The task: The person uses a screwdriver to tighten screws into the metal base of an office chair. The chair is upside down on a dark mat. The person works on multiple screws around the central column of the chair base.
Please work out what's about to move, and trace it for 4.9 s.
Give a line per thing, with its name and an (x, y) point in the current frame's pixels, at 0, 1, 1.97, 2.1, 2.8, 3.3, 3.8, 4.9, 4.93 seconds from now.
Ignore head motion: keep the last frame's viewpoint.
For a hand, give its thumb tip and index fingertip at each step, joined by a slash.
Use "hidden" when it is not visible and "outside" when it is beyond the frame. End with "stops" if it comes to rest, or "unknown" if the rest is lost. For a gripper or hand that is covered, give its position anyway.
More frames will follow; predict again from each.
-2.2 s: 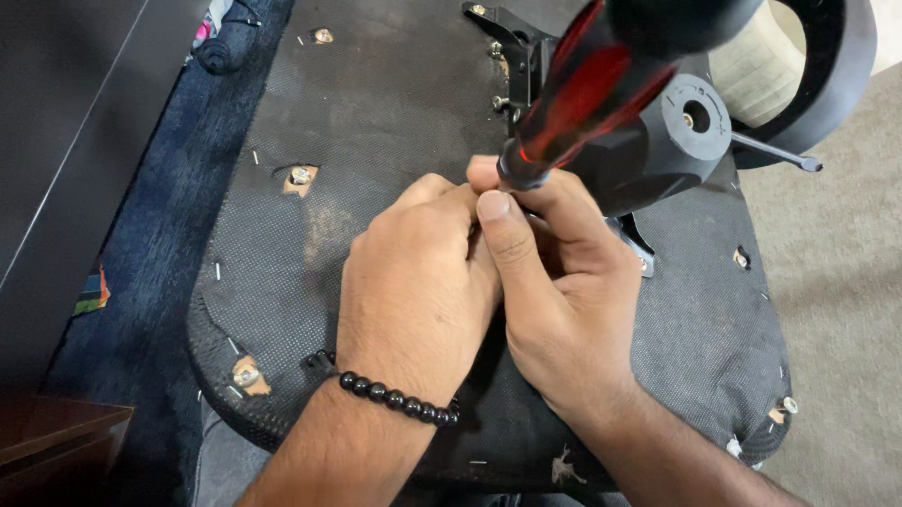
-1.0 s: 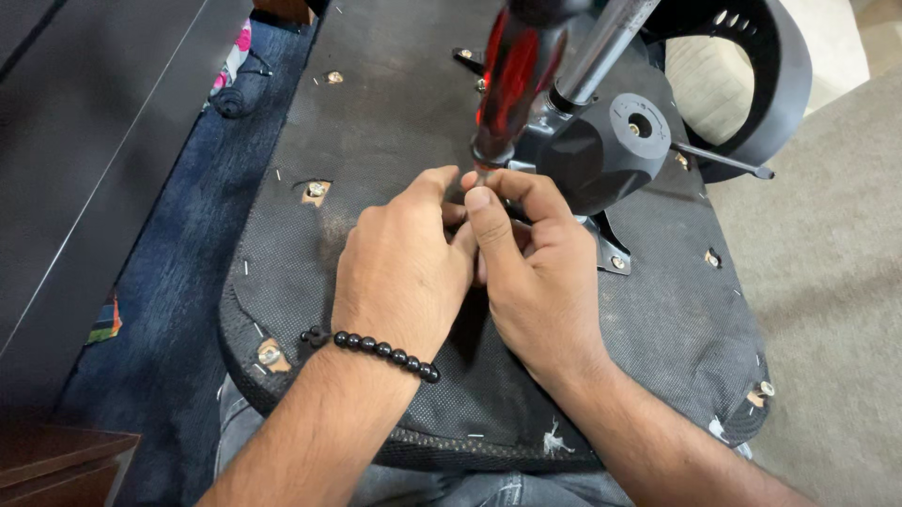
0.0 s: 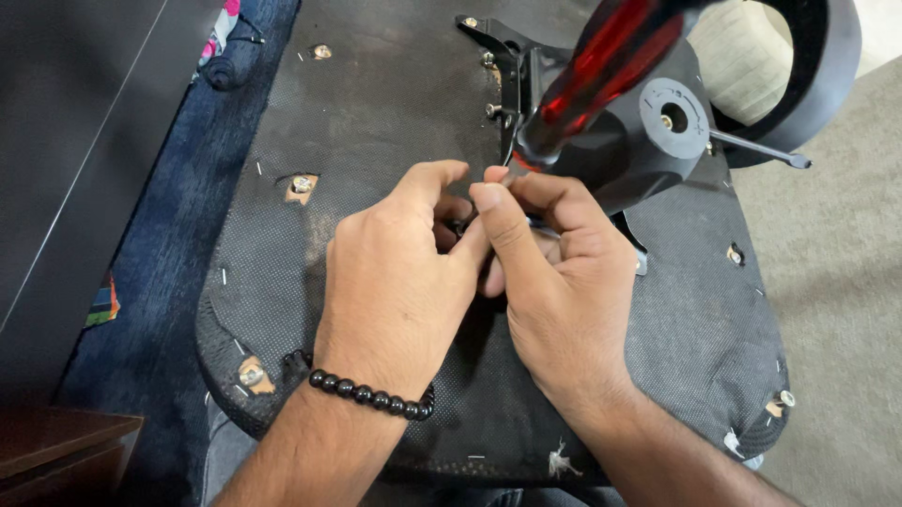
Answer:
red and black screwdriver: (581, 92) (598, 91) (610, 94) (610, 94) (568, 96) (576, 90) (530, 93) (591, 92) (591, 92)
left hand: (494, 209)/(462, 172) (491, 217)/(465, 202) (495, 209)/(469, 191) (495, 209)/(469, 189) (489, 212)/(471, 191) (494, 205)/(464, 175) (488, 204)/(470, 180) (508, 204)/(469, 133) (508, 203)/(466, 126)
right hand: (492, 199)/(489, 186) (503, 197)/(487, 172) (504, 193)/(492, 167) (504, 193)/(492, 167) (485, 201)/(494, 195) (502, 193)/(486, 176) (486, 199)/(470, 186) (508, 204)/(489, 181) (509, 206)/(488, 182)

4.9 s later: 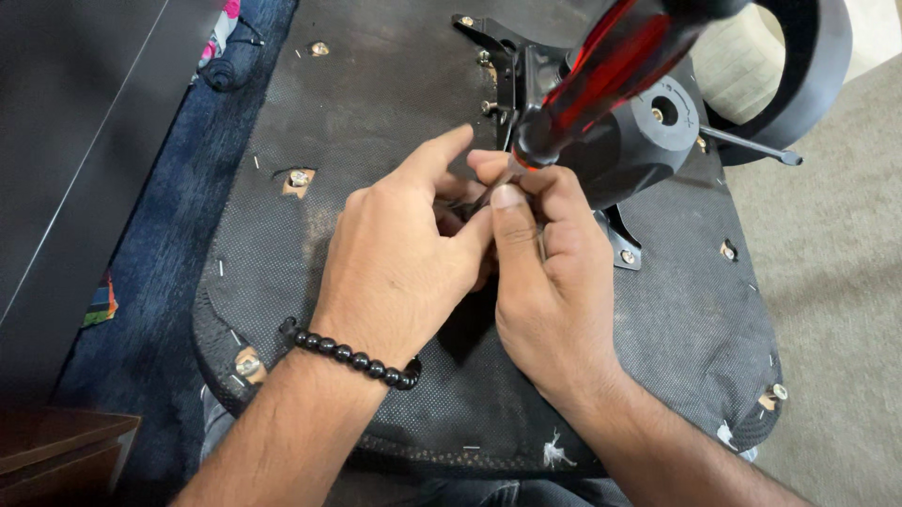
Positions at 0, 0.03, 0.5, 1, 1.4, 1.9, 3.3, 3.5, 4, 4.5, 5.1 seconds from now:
red and black screwdriver: (585, 92) (585, 91) (596, 113) (572, 95) (560, 85) (550, 85) (538, 84) (570, 83) (603, 89) (575, 115) (631, 110)
left hand: (505, 200)/(467, 132) (505, 199)/(464, 126) (496, 200)/(482, 173) (487, 202)/(467, 170) (497, 194)/(479, 174) (487, 199)/(462, 196) (486, 199)/(463, 203) (495, 198)/(465, 202) (497, 201)/(476, 192) (489, 208)/(473, 185) (463, 210)/(465, 166)
right hand: (504, 200)/(487, 178) (506, 202)/(485, 179) (485, 196)/(500, 188) (484, 194)/(500, 181) (495, 192)/(482, 168) (486, 194)/(485, 175) (480, 191)/(496, 179) (492, 187)/(495, 177) (512, 185)/(499, 142) (478, 202)/(508, 192) (512, 185)/(508, 159)

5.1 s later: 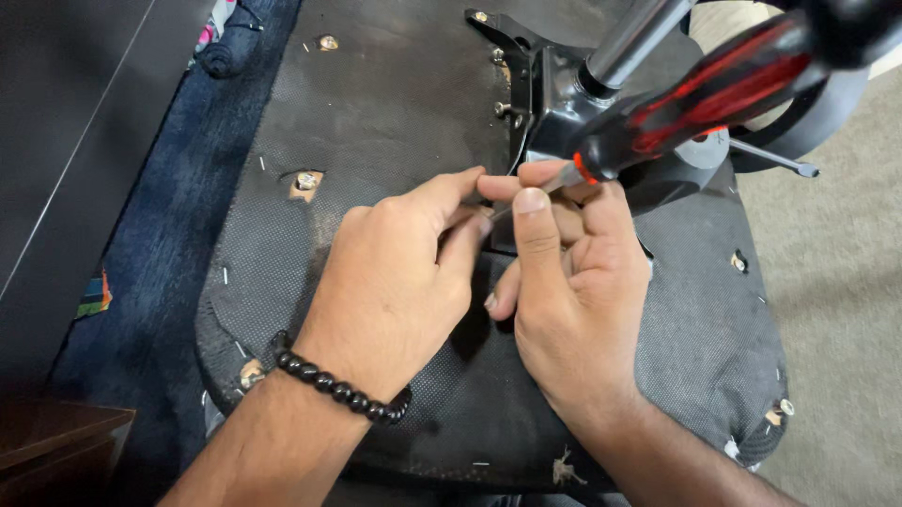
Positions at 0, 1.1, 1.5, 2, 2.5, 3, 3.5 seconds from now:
red and black screwdriver: (662, 124) (690, 110) (708, 193) (692, 464) outside hidden hidden
black office chair: (490, 189) (490, 189) (490, 189) (490, 189) (490, 189) (515, 173) (507, 181)
left hand: (479, 220)/(481, 173) (526, 216)/(520, 175) (523, 242)/(518, 210) (510, 275)/(513, 253) (511, 268)/(447, 190) (594, 233)/(503, 139) (619, 212)/(516, 112)
right hand: (532, 198)/(528, 170) (822, 92)/(741, 25) (794, 179)/(857, 63) outside/(794, 381) unknown

